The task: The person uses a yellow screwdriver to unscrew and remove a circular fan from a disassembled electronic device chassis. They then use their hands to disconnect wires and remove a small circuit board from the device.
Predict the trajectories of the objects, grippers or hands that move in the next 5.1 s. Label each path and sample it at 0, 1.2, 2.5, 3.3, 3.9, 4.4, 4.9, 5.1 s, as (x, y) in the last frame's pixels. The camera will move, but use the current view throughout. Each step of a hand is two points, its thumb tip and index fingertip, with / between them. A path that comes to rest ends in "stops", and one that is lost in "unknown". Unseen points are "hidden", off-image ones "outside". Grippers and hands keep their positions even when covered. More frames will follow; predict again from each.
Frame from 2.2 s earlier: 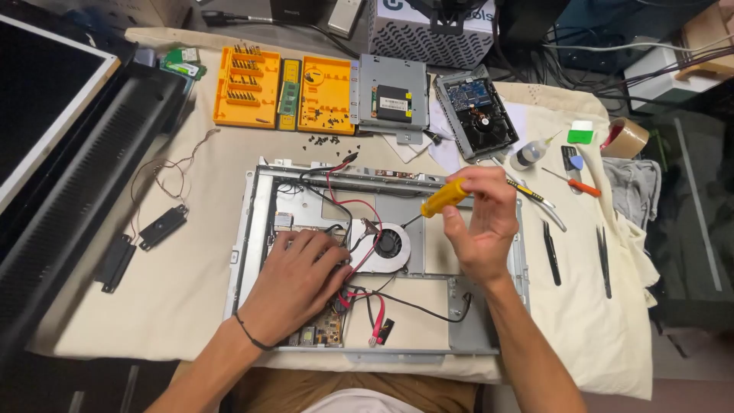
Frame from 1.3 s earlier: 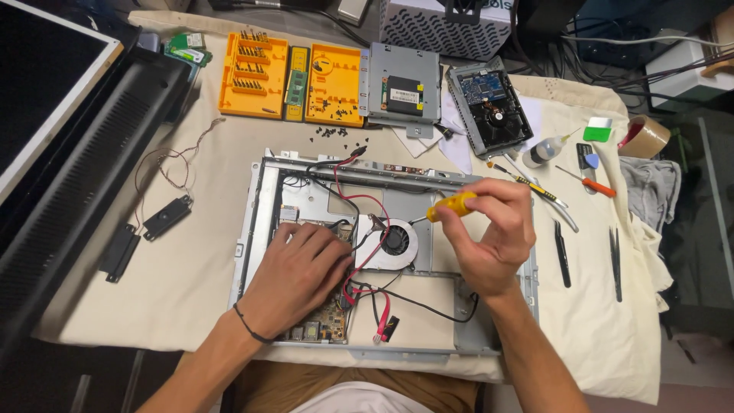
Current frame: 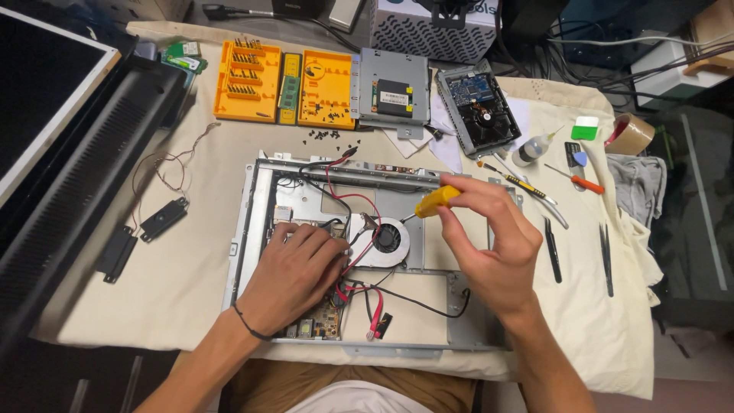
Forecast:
right hand: (440, 205)/(447, 200) (433, 208)/(457, 195) (435, 213)/(455, 193) (433, 208)/(435, 193) (439, 213)/(436, 182) (431, 208)/(434, 179) (442, 218)/(431, 188) (434, 218)/(435, 188)

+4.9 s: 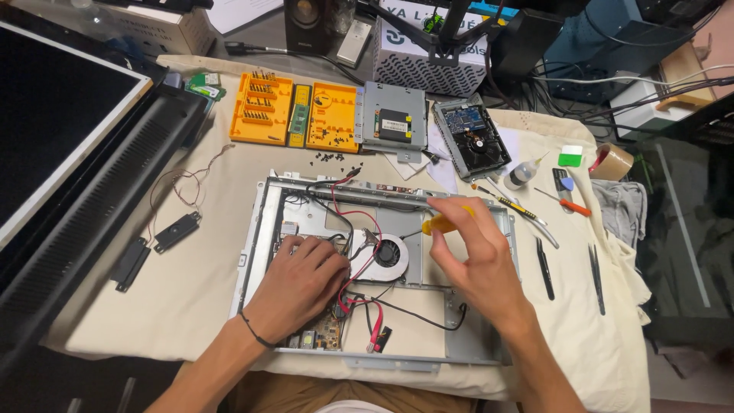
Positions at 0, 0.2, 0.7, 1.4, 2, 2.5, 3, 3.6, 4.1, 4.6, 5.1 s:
yellow screwdriver: (437, 225) (437, 227) (444, 226) (442, 223) (401, 200) (406, 198) (470, 248) (467, 291) (432, 303) (356, 342) (385, 319)
left hand: (346, 270)/(340, 269) (342, 274)/(344, 269) (342, 274)/(344, 269) (342, 274)/(342, 270) (345, 276)/(344, 271) (344, 275)/(343, 271) (324, 268)/(338, 258) (333, 287)/(334, 274) (321, 298)/(329, 292) (308, 296)/(315, 290) (310, 297)/(316, 292)
right hand: (439, 232)/(429, 203) (432, 232)/(432, 204) (439, 229)/(449, 208) (438, 224)/(450, 206) (396, 208)/(407, 211) (401, 206)/(412, 210) (475, 245)/(519, 229) (441, 270)/(487, 223) (415, 298)/(408, 287) (362, 335)/(347, 335) (362, 311)/(356, 308)

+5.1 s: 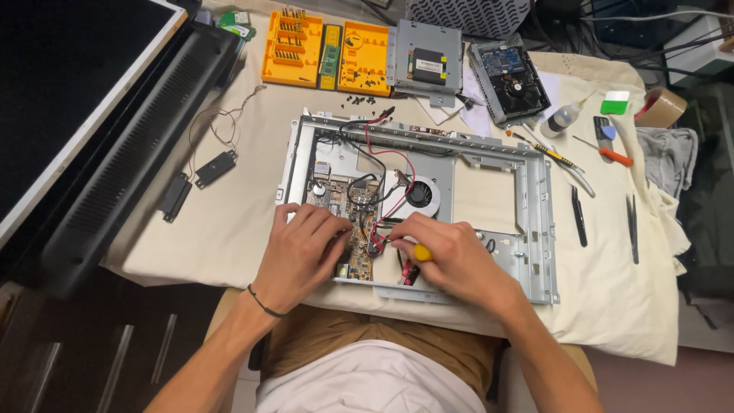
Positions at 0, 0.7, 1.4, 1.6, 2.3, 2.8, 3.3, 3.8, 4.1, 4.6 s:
yellow screwdriver: (420, 254) (447, 211) (444, 203) (445, 203) (445, 209) (449, 208) (441, 177) (471, 138) (459, 138) (483, 137)
left hand: (346, 232)/(352, 228) (347, 235)/(353, 230) (349, 234)/(353, 229) (348, 234)/(351, 229) (350, 235)/(352, 231) (351, 238)/(353, 234) (358, 236)/(353, 235) (381, 235)/(383, 199) (391, 243)/(390, 211) (389, 238)/(384, 218)
right hand: (398, 246)/(392, 242) (422, 230)/(419, 179) (417, 226)/(412, 179) (417, 227)/(411, 183) (418, 228)/(416, 183) (420, 228)/(420, 184) (427, 177)/(407, 164) (473, 134)/(474, 133) (493, 139)/(474, 142) (515, 137)/(509, 133)

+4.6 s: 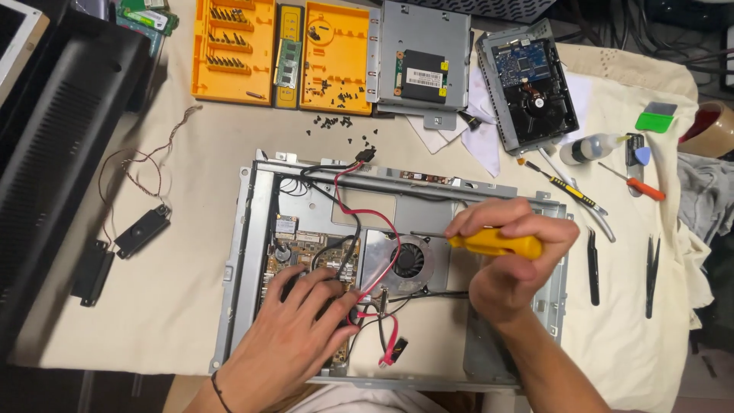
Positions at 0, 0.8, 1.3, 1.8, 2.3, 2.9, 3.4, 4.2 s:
yellow screwdriver: (482, 242) (429, 246) (405, 276) (424, 260) (425, 248) (420, 233) (424, 221) (413, 224)
left hand: (358, 328)/(353, 299) (346, 324)/(374, 303) (335, 317)/(325, 307) (350, 316)/(342, 302) (424, 271)/(447, 211) (421, 250)/(436, 221) (418, 236)/(405, 217) (412, 240)/(395, 216)
right hand: (528, 267)/(518, 232) (404, 247)/(447, 231) (393, 282)/(383, 242) (434, 259)/(438, 228) (428, 260)/(442, 245) (426, 248)/(438, 229) (413, 250)/(443, 227) (407, 253)/(435, 234)

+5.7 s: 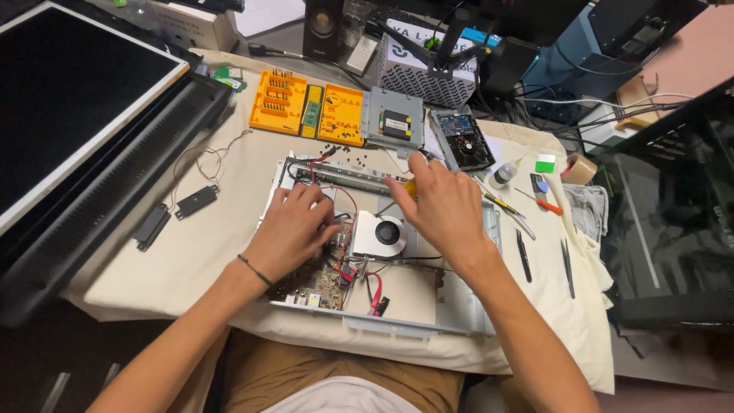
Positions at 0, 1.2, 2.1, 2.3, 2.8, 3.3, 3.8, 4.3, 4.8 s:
yellow screwdriver: (408, 190) (376, 190) (443, 206) (416, 237) (409, 244) (471, 218) (504, 193) (401, 133) (305, 114)
silver circular cooling fan: (380, 235) (380, 235) (380, 235) (383, 236) (382, 237) (454, 187) (485, 150) (374, 102) (278, 94)
left hand: (335, 227)/(324, 225) (321, 261)/(311, 262) (321, 261)/(316, 231) (320, 259)/(316, 225) (322, 259)/(319, 227) (323, 261)/(320, 229) (324, 262)/(320, 225) (321, 255)/(322, 232) (328, 258)/(323, 230)
right hand: (393, 185)/(415, 179) (371, 196)/(378, 192) (430, 207)/(442, 190) (398, 247)/(397, 218) (384, 261)/(386, 216) (442, 211)/(475, 166) (463, 175)/(518, 148) (362, 125)/(391, 106) (274, 118)/(293, 102)

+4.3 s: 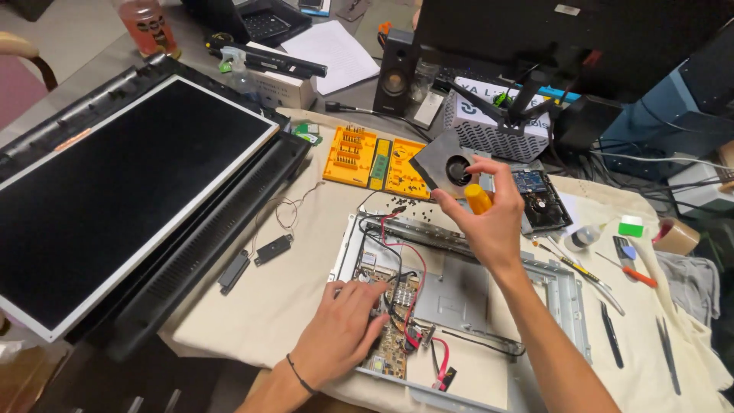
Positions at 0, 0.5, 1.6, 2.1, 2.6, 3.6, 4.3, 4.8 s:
yellow screwdriver: (478, 201) (378, 173) (421, 230) (541, 337) (541, 361) (451, 281) (394, 225) (392, 228)
silver circular cooling fan: (448, 166) (352, 152) (317, 198) stops
left hand: (386, 317)/(389, 292) (393, 321)/(389, 290) (390, 321)/(388, 308) (354, 294)/(350, 267) (353, 289)/(353, 265) (370, 300)/(355, 269) (358, 288)/(351, 268) (359, 290)/(351, 270)
right hand: (437, 192)/(468, 174) (349, 177)/(367, 161) (394, 231)/(410, 226) (522, 334)/(508, 323) (526, 359)/(511, 339) (434, 284)/(422, 272) (375, 226)/(384, 215) (369, 234)/(386, 223)

